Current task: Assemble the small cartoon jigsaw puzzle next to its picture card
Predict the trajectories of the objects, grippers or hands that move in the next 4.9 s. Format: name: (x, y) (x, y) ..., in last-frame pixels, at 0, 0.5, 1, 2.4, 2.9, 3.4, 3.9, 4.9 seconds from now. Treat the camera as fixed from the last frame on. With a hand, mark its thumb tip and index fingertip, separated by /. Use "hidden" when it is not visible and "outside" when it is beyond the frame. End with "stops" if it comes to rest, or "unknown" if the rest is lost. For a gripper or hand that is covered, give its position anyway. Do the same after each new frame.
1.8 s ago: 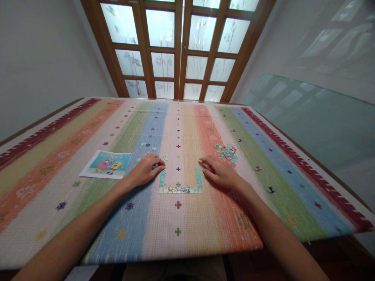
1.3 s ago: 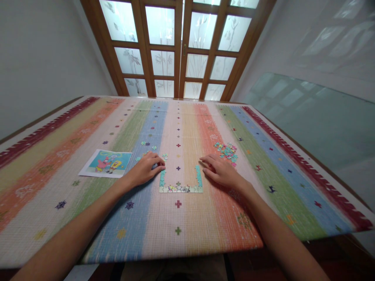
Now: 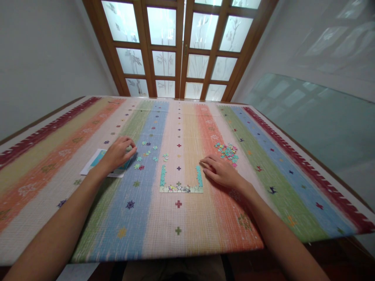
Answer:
turquoise puzzle piece: (144, 144) (144, 144) (144, 143) (160, 159) (167, 166) stops
left hand: (136, 148)/(134, 151) (144, 151)/(144, 142) (146, 145)/(145, 138) (161, 161)/(160, 160) (167, 172)/(168, 166) (171, 170)/(169, 169) (169, 168)/(168, 168) (162, 173)/(167, 170)

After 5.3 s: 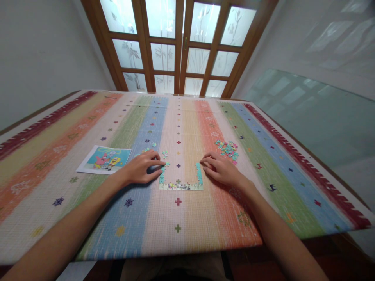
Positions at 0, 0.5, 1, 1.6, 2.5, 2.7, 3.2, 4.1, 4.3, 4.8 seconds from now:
turquoise and green puzzle piece: (146, 150) (146, 150) (146, 150) (146, 150) (146, 151) (147, 151) (161, 153) (170, 163) stops
left hand: (161, 171)/(166, 168) (162, 171)/(165, 167) (140, 158)/(145, 147) (131, 160)/(137, 156) (144, 154)/(147, 151) (147, 154)/(146, 154) (162, 153)/(167, 153) (169, 160)/(169, 160) stops

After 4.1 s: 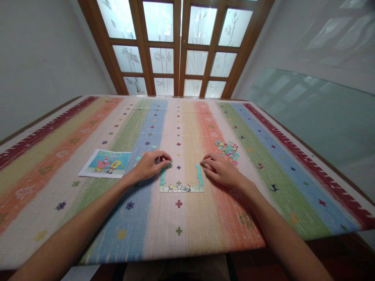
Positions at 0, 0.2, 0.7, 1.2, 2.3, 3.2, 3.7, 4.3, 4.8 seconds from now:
left hand: (169, 162)/(170, 162) (170, 164)/(171, 165) (170, 163)/(170, 165) (161, 170)/(172, 172) (161, 172)/(172, 173) (145, 152)/(149, 150) (139, 148)/(137, 150) (151, 149)/(153, 148) (133, 160)/(136, 159)

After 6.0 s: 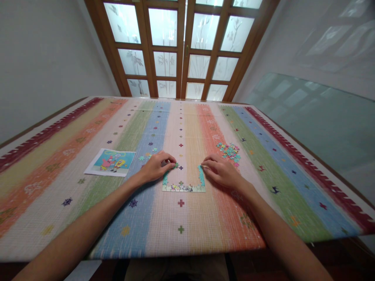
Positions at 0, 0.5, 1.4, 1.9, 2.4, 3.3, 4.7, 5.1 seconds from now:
pale turquoise puzzle piece: (168, 159) (168, 159) (168, 159) (168, 159) (168, 159) (167, 158) (180, 167) (181, 168)
left hand: (174, 164)/(175, 166) (169, 166)/(173, 167) (169, 171)/(177, 171) (157, 153)/(160, 148) (153, 151)/(154, 150) (167, 158)/(165, 158) (176, 172)/(182, 172) (177, 171)/(184, 169)
right hand: (205, 168)/(200, 169) (193, 176)/(188, 171) (178, 185)/(175, 173) (182, 181)/(177, 168) (188, 175)/(184, 166) (189, 174)/(184, 169) (185, 184)/(179, 178) (185, 185)/(180, 178)

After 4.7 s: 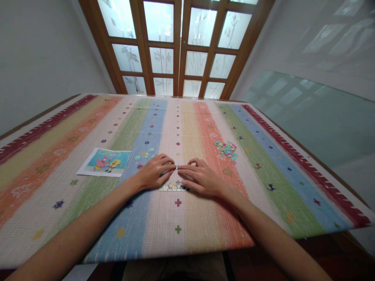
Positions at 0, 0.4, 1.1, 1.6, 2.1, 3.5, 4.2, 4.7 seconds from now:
turquoise puzzle piece: (151, 149) (151, 149) (151, 149) (151, 149) (150, 150) (178, 168) stops
left hand: (173, 171)/(179, 171) (174, 170)/(181, 168) (173, 169)/(179, 166) (168, 164)/(171, 157) (151, 151)/(151, 149) (178, 170)/(176, 171) (168, 169)/(173, 170) (173, 171)/(180, 169)
right hand: (182, 183)/(176, 177) (182, 184)/(176, 177) (182, 186)/(177, 179) (184, 183)/(181, 181) (186, 179)/(185, 180) (185, 179)/(180, 175) (182, 187)/(175, 180) (185, 182)/(179, 178)

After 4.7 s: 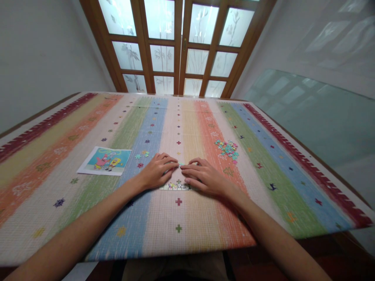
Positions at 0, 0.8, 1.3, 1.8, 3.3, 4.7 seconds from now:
left hand: (174, 170)/(180, 169) (176, 171)/(182, 168) (176, 171)/(182, 168) (168, 163)/(175, 155) (174, 169)/(174, 169) (137, 158)/(137, 157)
right hand: (186, 181)/(180, 177) (186, 179)/(183, 177) (186, 180)/(182, 178) (186, 180)/(181, 176) (191, 169)/(186, 165) (195, 167)/(191, 167)

